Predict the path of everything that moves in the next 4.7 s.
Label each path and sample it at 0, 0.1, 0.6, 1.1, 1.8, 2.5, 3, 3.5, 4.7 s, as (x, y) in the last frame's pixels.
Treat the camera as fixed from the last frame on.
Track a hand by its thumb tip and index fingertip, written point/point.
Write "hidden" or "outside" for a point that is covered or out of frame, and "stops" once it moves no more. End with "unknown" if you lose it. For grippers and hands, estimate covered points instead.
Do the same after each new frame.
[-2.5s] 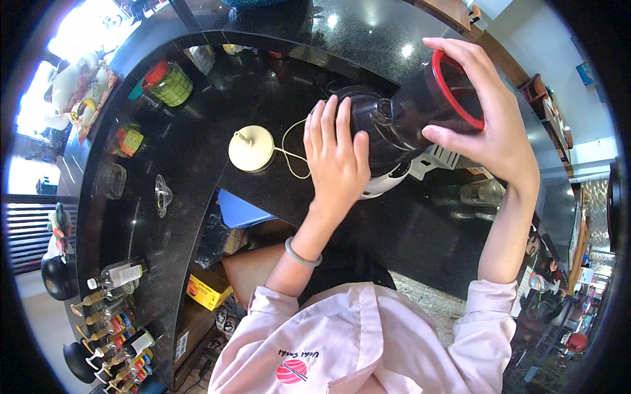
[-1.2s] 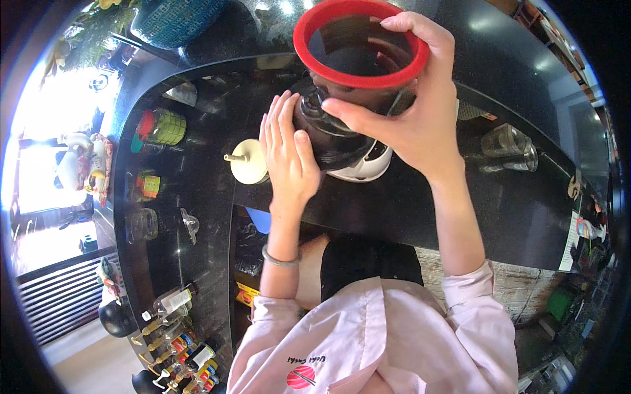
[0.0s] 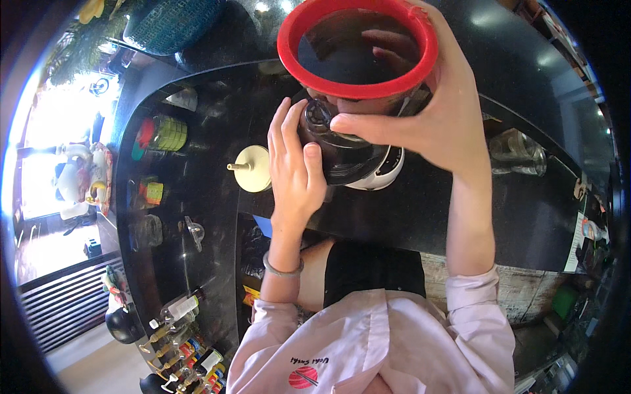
black and white slow juicer with red rim: (350, 123) (354, 122) (351, 130) (351, 131) (347, 136) (520, 216) hidden hidden hidden
left hand: (310, 141)/(301, 105) (310, 142)/(303, 106) (301, 128)/(309, 97) (410, 189)/(301, 74) (388, 188)/(311, 102) (485, 317)/(480, 286) (544, 300)/(542, 300) (554, 337)/(561, 331) outside
right hand: (338, 124)/(373, 1) (344, 120)/(385, 5) (339, 141)/(411, 52) (372, 194)/(407, 152) (361, 193)/(397, 155) (461, 276)/(489, 262) (494, 320)/(499, 324) (522, 352)/(520, 352) unknown

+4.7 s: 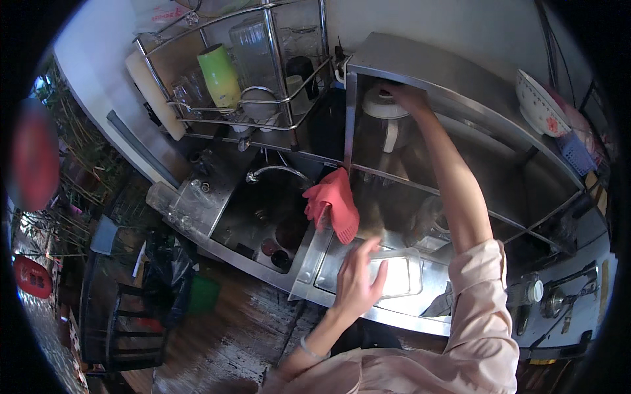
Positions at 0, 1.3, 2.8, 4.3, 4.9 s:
cream juicer strainer basket: (385, 101) (409, 268) (297, 359) (375, 343) (437, 321)
clear ribbed juicer jug with cream handle: (383, 130) hidden (369, 202) (390, 316) (422, 310)
left hand: (385, 261)/(376, 237) (417, 297)/(391, 254) (272, 367)/(258, 346) (382, 324)/(358, 285) (439, 311)/(440, 281)
right hand: (374, 86)/(393, 68) (471, 311)/(492, 305) (420, 252)/(439, 232) (412, 350)/(408, 338) (436, 339)/(431, 331)

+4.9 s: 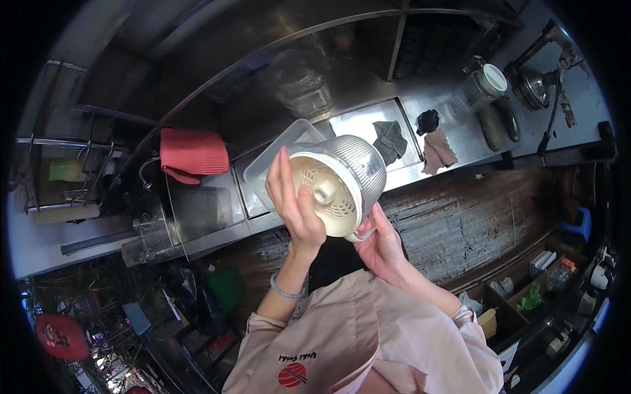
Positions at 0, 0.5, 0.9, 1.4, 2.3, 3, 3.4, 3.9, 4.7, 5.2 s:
cream juicer strainer basket: (321, 194) (319, 183) (322, 179) (318, 201) (500, 225) (596, 232) (609, 241) hidden hidden hidden
clear ribbed juicer jug with cream handle: (350, 175) (356, 164) (348, 166) (333, 189) (465, 213) (577, 225) (597, 237) hidden (600, 257) (600, 256)
black juicer reamer cone: (427, 122) (427, 122) (427, 122) (427, 122) (494, 221) (591, 229) (597, 237) hidden (602, 259) (601, 260)
left hand: (311, 183)/(289, 148) (360, 193)/(324, 131) (310, 191)/(264, 134) (283, 196)/(301, 180) (461, 192)/(459, 186) (581, 212)/(577, 207) (601, 224)/(597, 226) unknown
right hand: (377, 203)/(364, 197) (380, 190)/(369, 184) (372, 195)/(359, 199) (396, 150)/(429, 141) (477, 228)/(501, 208) (583, 234)/(595, 232) (593, 275)/(593, 285) unknown

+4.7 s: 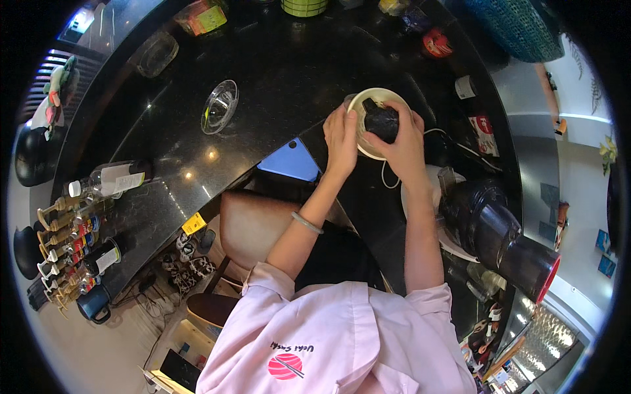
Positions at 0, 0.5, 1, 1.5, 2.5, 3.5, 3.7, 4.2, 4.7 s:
clear round juicer lid: (220, 106) (220, 106) (220, 106) (220, 106) (309, 120) (382, 132) (381, 124) (384, 129) (384, 129)
left hand: (351, 112)/(348, 104) (369, 167)/(338, 123) (364, 163)/(337, 112) (365, 163)/(339, 116) (282, 120)/(286, 117) (357, 112)/(351, 99) (357, 104)/(350, 91) (295, 97)/(282, 85) (244, 120)/(245, 108)
right hand: (369, 137)/(387, 103) (370, 152)/(400, 92) (368, 163)/(395, 91) (360, 179)/(424, 152) (388, 184)/(434, 148) (374, 146)/(402, 123) (368, 140)/(393, 116) (368, 159)/(405, 133) (369, 259)/(380, 247)

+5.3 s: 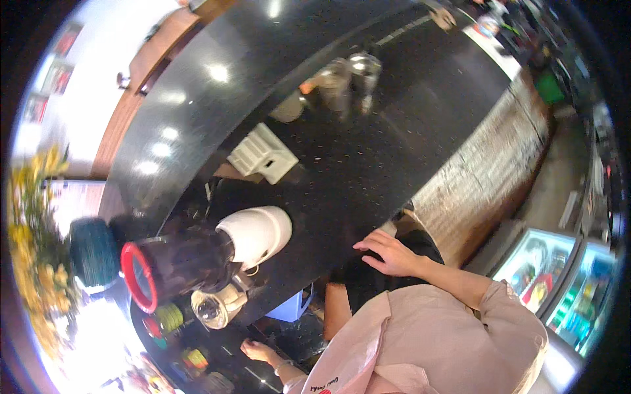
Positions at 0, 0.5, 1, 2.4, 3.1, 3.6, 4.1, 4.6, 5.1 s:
small yellow-green scrap: hidden (471, 185) (556, 124) (574, 94) hidden hidden hidden hidden hidden
gray cleaning cloth: hidden hidden (592, 195) (592, 195) (592, 195) (588, 203) hidden hidden (611, 229)
left hand: (250, 342)/(247, 339) (449, 200)/(456, 203) (544, 128)/(548, 127) (566, 63)/(565, 59) (578, 91)/(578, 92) (580, 113)/(579, 113) (582, 124)/(581, 125) unknown
right hand: (366, 257)/(359, 247) (466, 198)/(468, 178) (548, 131)/(547, 129) (574, 94)/(572, 97) (574, 119)/(574, 122) (583, 193)/(584, 196) unknown

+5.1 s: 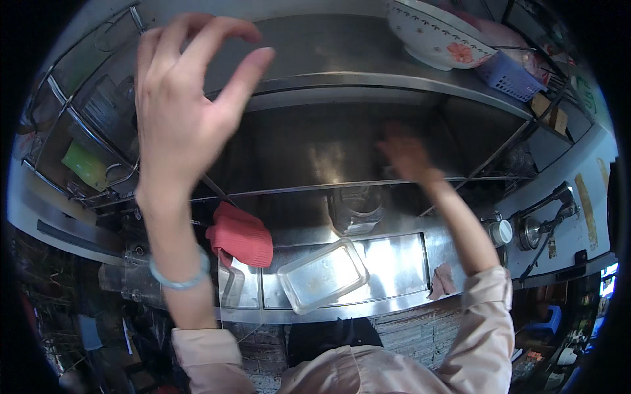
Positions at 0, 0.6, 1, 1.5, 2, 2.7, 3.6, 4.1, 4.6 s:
gray cleaning cloth: (399, 160) (324, 136) (336, 137) (352, 139) (434, 159) (389, 162) (345, 126) (401, 172) (328, 172)
left hand: (262, 52)/(252, 37) (255, 90)/(262, 55) (255, 90)/(258, 59) (244, 98)/(255, 64) (257, 92)/(260, 60) (235, 84)/(233, 25) (250, 85)/(228, 24) unknown
right hand: (381, 151)/(376, 138) (306, 140)/(304, 121) (301, 117)/(302, 106) (335, 139)/(337, 117) (424, 133)/(426, 118) (372, 168)/(368, 150) (332, 124)/(331, 108) (389, 162)/(390, 139) (316, 185)/(294, 167)

